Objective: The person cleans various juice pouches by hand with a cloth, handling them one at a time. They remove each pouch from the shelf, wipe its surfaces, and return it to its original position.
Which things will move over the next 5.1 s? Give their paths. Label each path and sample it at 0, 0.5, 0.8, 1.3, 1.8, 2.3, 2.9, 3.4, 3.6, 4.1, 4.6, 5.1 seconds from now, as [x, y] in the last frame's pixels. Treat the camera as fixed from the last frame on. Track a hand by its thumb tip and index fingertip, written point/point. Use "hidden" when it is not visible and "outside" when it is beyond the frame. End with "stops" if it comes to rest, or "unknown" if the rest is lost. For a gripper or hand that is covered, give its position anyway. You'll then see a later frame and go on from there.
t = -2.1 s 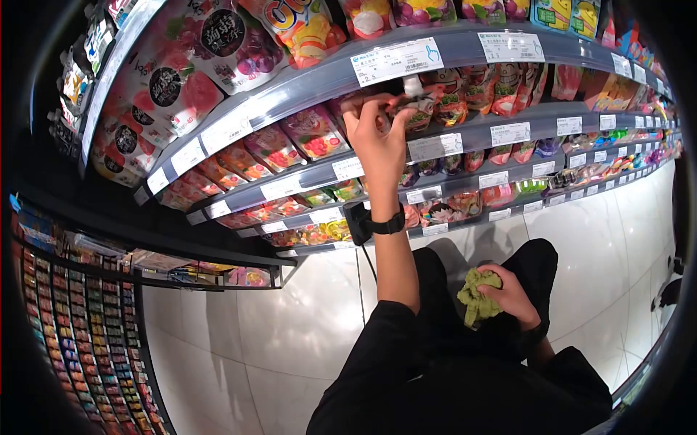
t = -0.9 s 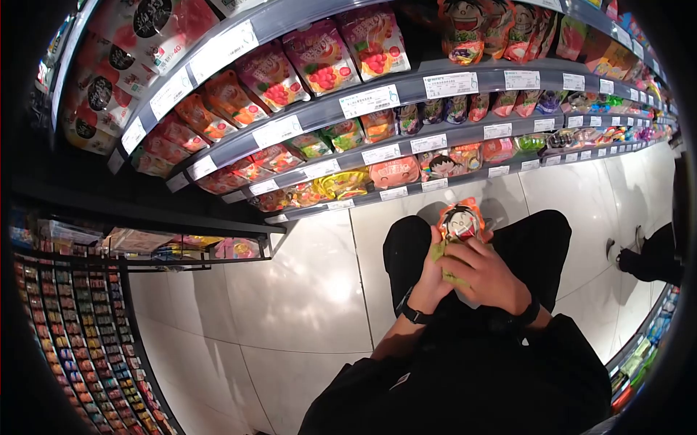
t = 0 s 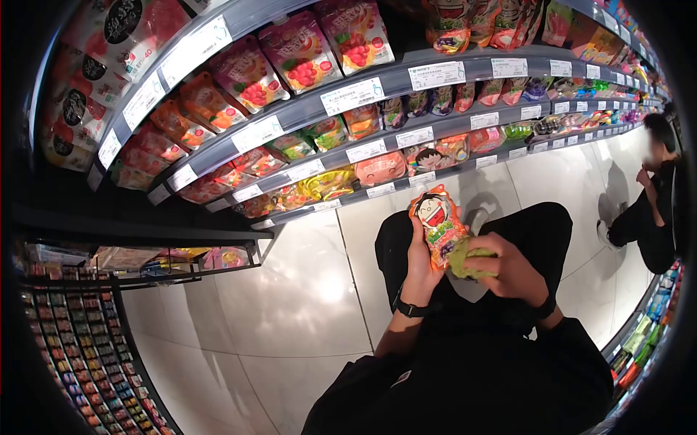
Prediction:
green cleaning cloth: [470, 259] [478, 233] [465, 214] [451, 238] [455, 236] [482, 241] [475, 94] [459, 69] [482, 61] [474, 49] [521, 83] [514, 151]
orange cartoon-face juice pouch: [440, 225] [468, 235] [463, 219] [453, 209] [448, 214] [465, 196] [418, 52] [408, 23] [406, 25] stops
orange cartoon-face juice pouch: [448, 24] [448, 24] [448, 24] [448, 24] [448, 24] [448, 24] [448, 24] [448, 24] [448, 24] [451, 25] [498, 40] [479, 119]
left hand: [413, 216]/[444, 199] [457, 222]/[465, 215] [448, 222]/[470, 209] [436, 219]/[459, 206] [433, 221]/[455, 204] [471, 221]/[468, 190] [421, 65]/[404, 54] [402, 26]/[398, 18] [395, 27]/[396, 19] [394, 24]/[392, 16] [400, 28]/[400, 20] [464, 113]/[460, 91]
right hand: [483, 270]/[470, 258] [483, 241]/[485, 221] [475, 230]/[465, 210] [470, 256]/[457, 247] [479, 254]/[465, 243] [471, 225]/[474, 206] [462, 70]/[468, 60] [453, 56]/[457, 38] [478, 44]/[483, 33] [469, 26]/[477, 23] [522, 46]/[524, 51] [509, 114]/[506, 120]

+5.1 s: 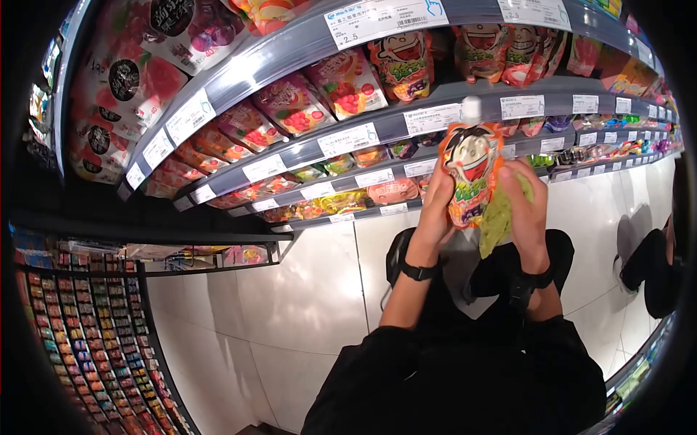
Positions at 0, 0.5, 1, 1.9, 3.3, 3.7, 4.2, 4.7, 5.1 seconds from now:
green cleaning cloth: [501, 214] [443, 226] [431, 233] [438, 260] [445, 257] [440, 234] [474, 253] [513, 172] [507, 113]
orange cartoon-face juice pouch: [470, 174] [448, 233] [440, 265] [422, 253] [446, 261] [450, 256] [446, 240] [482, 137] [469, 73]
left hand: [448, 175]/[455, 141] [429, 231]/[450, 219] [437, 282]/[442, 242] [411, 270]/[417, 239] [424, 259]/[453, 247] [430, 244]/[460, 237] [430, 235]/[457, 224] [462, 153]/[444, 123] [445, 71]/[439, 70]
right hand: [503, 173]/[501, 177] [449, 248]/[439, 228] [437, 257]/[430, 236] [438, 286]/[429, 267] [448, 257]/[444, 238] [442, 254]/[431, 236] [475, 243]/[472, 224] [512, 120]/[511, 132] [501, 68]/[505, 69]

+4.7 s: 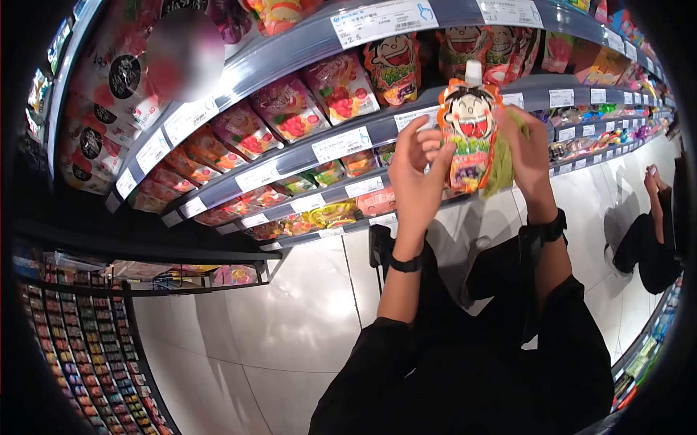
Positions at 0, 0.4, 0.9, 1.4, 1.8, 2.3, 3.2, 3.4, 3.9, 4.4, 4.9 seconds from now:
green cleaning cloth: [501, 161] [491, 107] [487, 92] [484, 96] [481, 100] [478, 107] [577, 87] [575, 91] [570, 88] [600, 117] [528, 218]
orange cartoon-face juice pouch: [469, 133] [454, 75] [453, 73] [437, 62] [436, 63] [434, 69] stops
green and pink guava juice pouch: [558, 52] [558, 52] [558, 52] [558, 52] [558, 52] [558, 52] [526, 61] [524, 64] [531, 68] [549, 134] [518, 222]
left hand: [454, 146]/[435, 120] [434, 73]/[428, 72] [436, 67]/[432, 64] [419, 72]/[415, 62] [417, 67]/[416, 54] [417, 74]/[414, 65] [527, 64]/[519, 58] [536, 64]/[529, 58] [545, 57]/[536, 62] [529, 108]/[536, 108] [490, 223]/[519, 216]
right hand: [496, 113]/[496, 125] [483, 67]/[487, 69] [483, 52]/[485, 59] [477, 64]/[482, 53] [471, 67]/[474, 53] [467, 81]/[472, 65] [576, 57]/[578, 50] [571, 65]/[570, 58] [567, 64]/[565, 53] [616, 95]/[604, 92] [523, 218]/[532, 191]

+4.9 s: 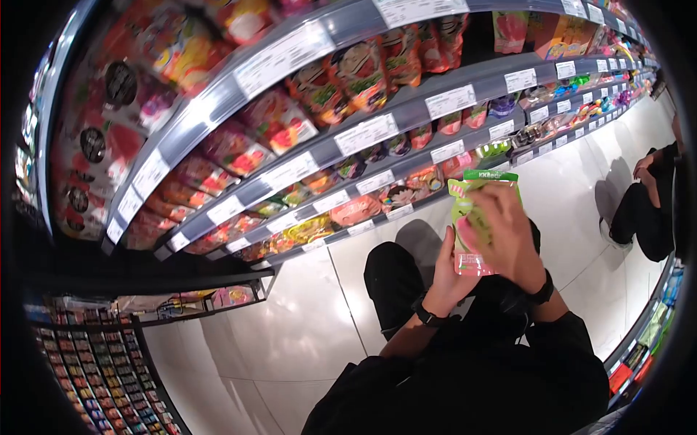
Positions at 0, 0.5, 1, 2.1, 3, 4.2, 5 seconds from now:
green cleaning cloth: [480, 223] [400, 305] hidden hidden hidden [492, 246] [564, 114]
green and pink guava juice pouch: [484, 221] [421, 259] [411, 274] [401, 272] [404, 273] [486, 173] [528, 84]
left hand: [448, 228]/[480, 216] [386, 268]/[423, 258] [396, 286]/[413, 270] [389, 274]/[405, 261] [379, 273]/[415, 257] [498, 226]/[481, 156] [449, 56]/[445, 46]
right hand: [476, 223]/[482, 194] [413, 310]/[399, 296] [417, 288]/[401, 275] [431, 271]/[417, 257] [409, 255]/[402, 242] [498, 191]/[492, 182] [552, 63]/[536, 61]

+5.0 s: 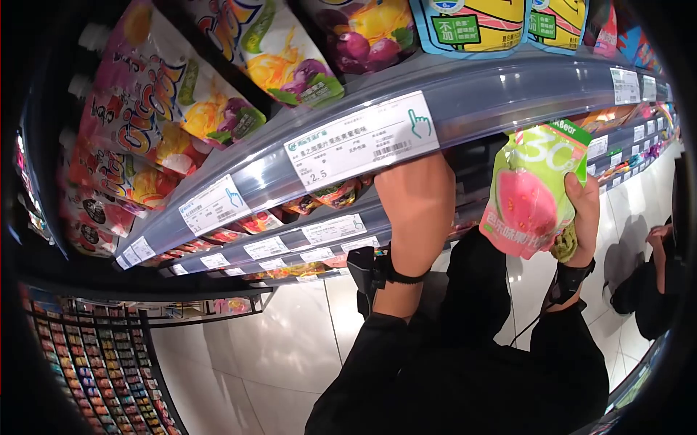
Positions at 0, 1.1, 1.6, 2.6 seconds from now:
green cleaning cloth: [564, 244] [576, 236] [565, 187] [537, 150]
green and pink guava juice pouch: [534, 190] [544, 184] [535, 152] [496, 144]
left hand: [434, 153]/[429, 140] [449, 112]/[435, 99] [438, 117]/[434, 115] [438, 125]/[428, 110]
right hand: [573, 172]/[553, 158] [584, 168]/[563, 152] [569, 122]/[555, 118] [539, 127]/[533, 109]

